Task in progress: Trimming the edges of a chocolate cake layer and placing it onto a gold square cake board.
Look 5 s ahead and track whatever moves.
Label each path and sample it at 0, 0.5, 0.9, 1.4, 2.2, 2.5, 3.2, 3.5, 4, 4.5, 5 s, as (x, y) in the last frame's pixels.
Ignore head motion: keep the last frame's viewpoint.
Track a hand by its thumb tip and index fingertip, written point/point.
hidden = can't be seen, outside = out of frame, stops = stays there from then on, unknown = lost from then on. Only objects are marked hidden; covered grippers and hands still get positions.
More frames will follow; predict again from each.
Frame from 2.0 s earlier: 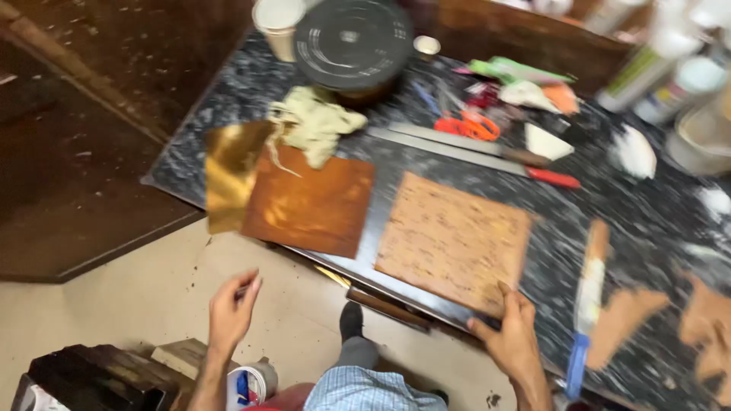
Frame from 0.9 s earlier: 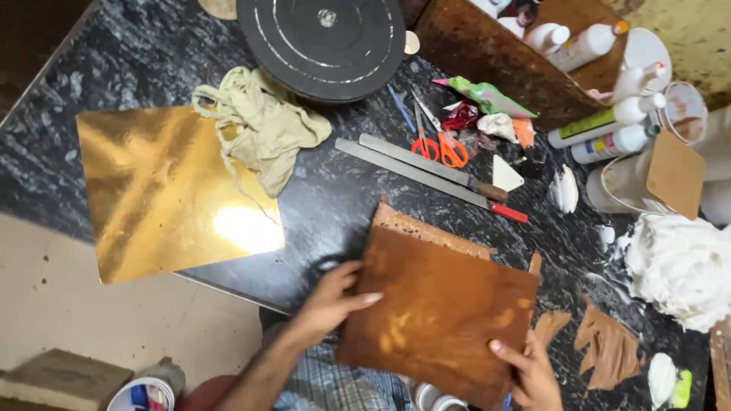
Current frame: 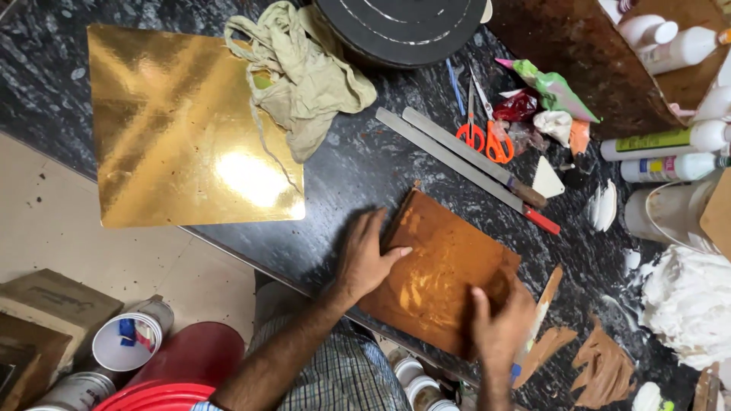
square chocolate cake layer: (440, 274) (438, 270) (424, 288) (410, 283) (410, 283) (410, 283) (410, 283) (410, 283) (409, 263) (411, 273) (433, 266)
left hand: (404, 249)/(382, 211) (407, 238)/(395, 201) (404, 235)/(402, 196) (451, 305)/(455, 251) (473, 310)/(486, 274) (473, 310)/(479, 270) (420, 283)/(429, 243) (415, 293)/(428, 258) (376, 227)/(355, 199) (415, 238)/(389, 220) (414, 241)/(412, 204)
right hand: (470, 289)/(512, 276) (414, 261)/(437, 230) (449, 280)/(483, 259) outside/(573, 394) (433, 303)/(434, 293) (506, 279)/(523, 262) (411, 292)/(443, 268) (412, 292)/(451, 273) (454, 308)/(470, 288) (464, 292)/(464, 281) (476, 299)/(500, 274)

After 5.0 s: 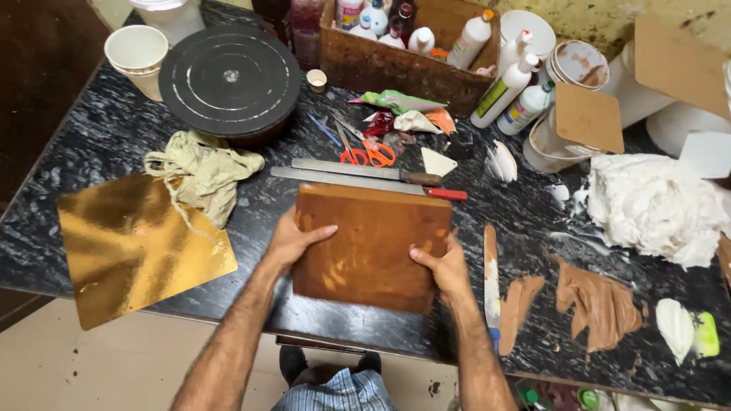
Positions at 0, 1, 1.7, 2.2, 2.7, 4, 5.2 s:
square chocolate cake layer: (371, 248) (339, 270) (343, 253) (351, 254) stops
long knife with brown handle: (365, 171) (365, 171) (365, 171) (365, 171) (363, 171) (330, 293) (299, 315)
left hand: (333, 229)/(325, 208) (259, 247)/(275, 230) (289, 253)/(277, 231) (344, 260)/(327, 222) (367, 264)/(346, 225) (286, 257)/(280, 233) (284, 256)/(283, 233)
right hand: (411, 252)/(425, 227) (413, 269)/(395, 263) (317, 256)/(337, 222) (387, 213)/(387, 200) (425, 184)/(432, 167) (335, 348)/(320, 361) (300, 351)/(290, 373)

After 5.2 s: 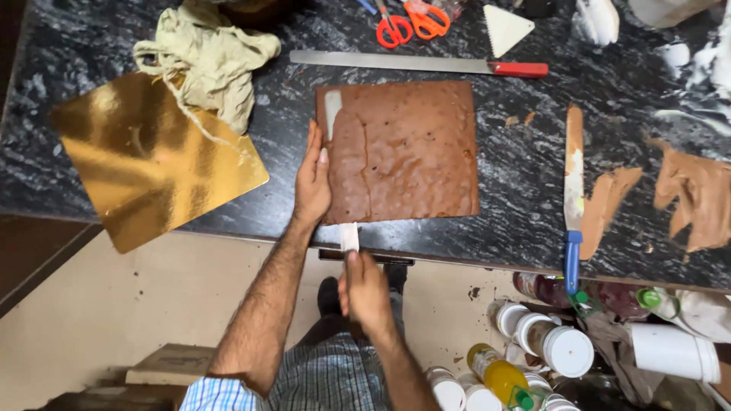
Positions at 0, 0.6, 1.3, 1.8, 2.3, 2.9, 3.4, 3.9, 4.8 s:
long knife with brown handle: (346, 217) (349, 229) (454, 193) (436, 238) (468, 241) (601, 290) (537, 216) (508, 175) (508, 175)
palette knife with blue handle: (573, 198) (573, 198) (573, 198) (573, 198) (573, 198) (573, 198) (573, 198) (566, 200) (552, 252)
thin chocolate cake scrap: hidden hidden (442, 155) (442, 155) (442, 155) (442, 155) (442, 155) (440, 160) (370, 134)
left hand: (324, 154)/(320, 126) (299, 145)/(300, 124) (388, 163)/(364, 119) (321, 232)/(293, 201) (323, 218)/(296, 169) (432, 175)/(361, 127) (427, 166)/(379, 130) (464, 173)/(439, 107) (360, 133)/(356, 125)
right hand: (354, 253)/(344, 274) (365, 290)/(353, 300) (456, 270)/(434, 268) (463, 322)/(457, 298) (472, 328)/(470, 304) (562, 361)/(565, 340) (534, 277)/(535, 263) (567, 255)/(588, 240) (547, 286)/(534, 284)

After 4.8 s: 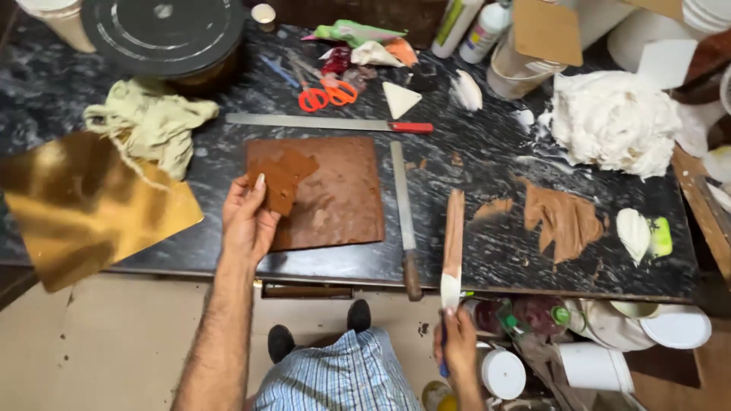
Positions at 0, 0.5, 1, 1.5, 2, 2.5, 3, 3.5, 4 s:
palette knife with blue handle: (451, 280) (350, 249) (385, 212) (416, 278) (490, 227) (469, 230) stops
thin chocolate cake scrap: (274, 186) (233, 219) (243, 221) (314, 214) (367, 225) (371, 236) (396, 192) (385, 196) (349, 208)
left hand: (253, 183)/(251, 177) (218, 216)/(210, 203) (214, 208)/(218, 198) (311, 206)/(309, 190) (369, 222)/(370, 194) (368, 246)/(370, 192) (355, 244)/(345, 212) (359, 268)/(352, 216) (343, 249)/(322, 213)
right hand: (446, 310)/(437, 310) (349, 292)/(353, 263) (386, 252)/(387, 224) (419, 305)/(423, 276) (480, 265)/(494, 242) (376, 243)/(370, 222) (405, 191)/(405, 183) (396, 196)/(394, 185) (363, 218)/(347, 208)

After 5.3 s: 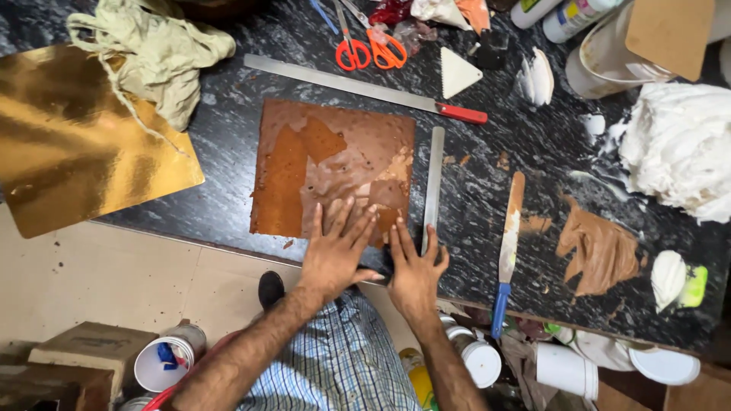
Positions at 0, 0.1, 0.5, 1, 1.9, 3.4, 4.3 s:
palette knife with blue handle: (508, 253) (508, 253) (508, 253) (508, 253) (508, 253) (505, 259) (456, 269)
small chocolate cake scrap: (322, 139) (322, 139) (322, 139) (322, 139) (322, 139) (319, 140) (231, 182)
left hand: (378, 277)/(372, 215) (374, 280)/(372, 218) (361, 284)/(375, 232) (375, 288)/(378, 232) (385, 279)/(379, 217) (327, 161)/(325, 107) (208, 173)/(227, 163)
right hand: (399, 265)/(396, 228) (403, 265)/(399, 228) (394, 253)/(390, 239) (405, 245)/(404, 229) (405, 269)/(391, 240) (492, 295)/(521, 271) (454, 304)/(453, 293)

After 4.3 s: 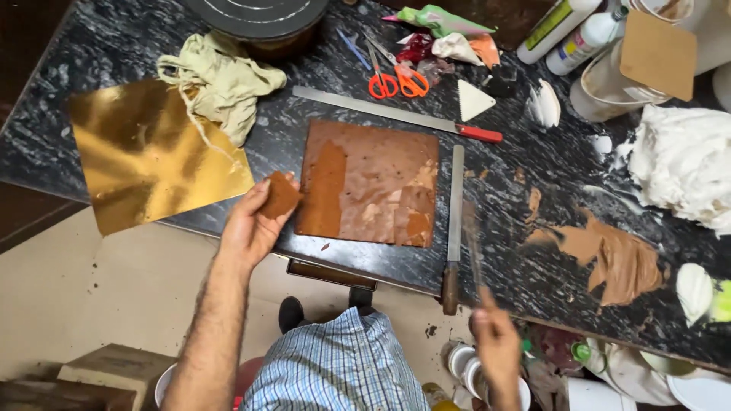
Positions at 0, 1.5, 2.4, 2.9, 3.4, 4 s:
gold square cake board: (158, 156) (158, 156) outside hidden hidden (498, 253)
palette knife with blue handle: (480, 280) (532, 287) (532, 248) (539, 249) (597, 279) (552, 308)
left hand: (264, 185)/(278, 177) (388, 248)/(361, 196) outside unknown
right hand: (479, 314)/(477, 304) (513, 304)/(527, 291) (372, 214)/(369, 204) (519, 270)/(551, 270) (576, 285)/(594, 269) (520, 325)/(516, 296)

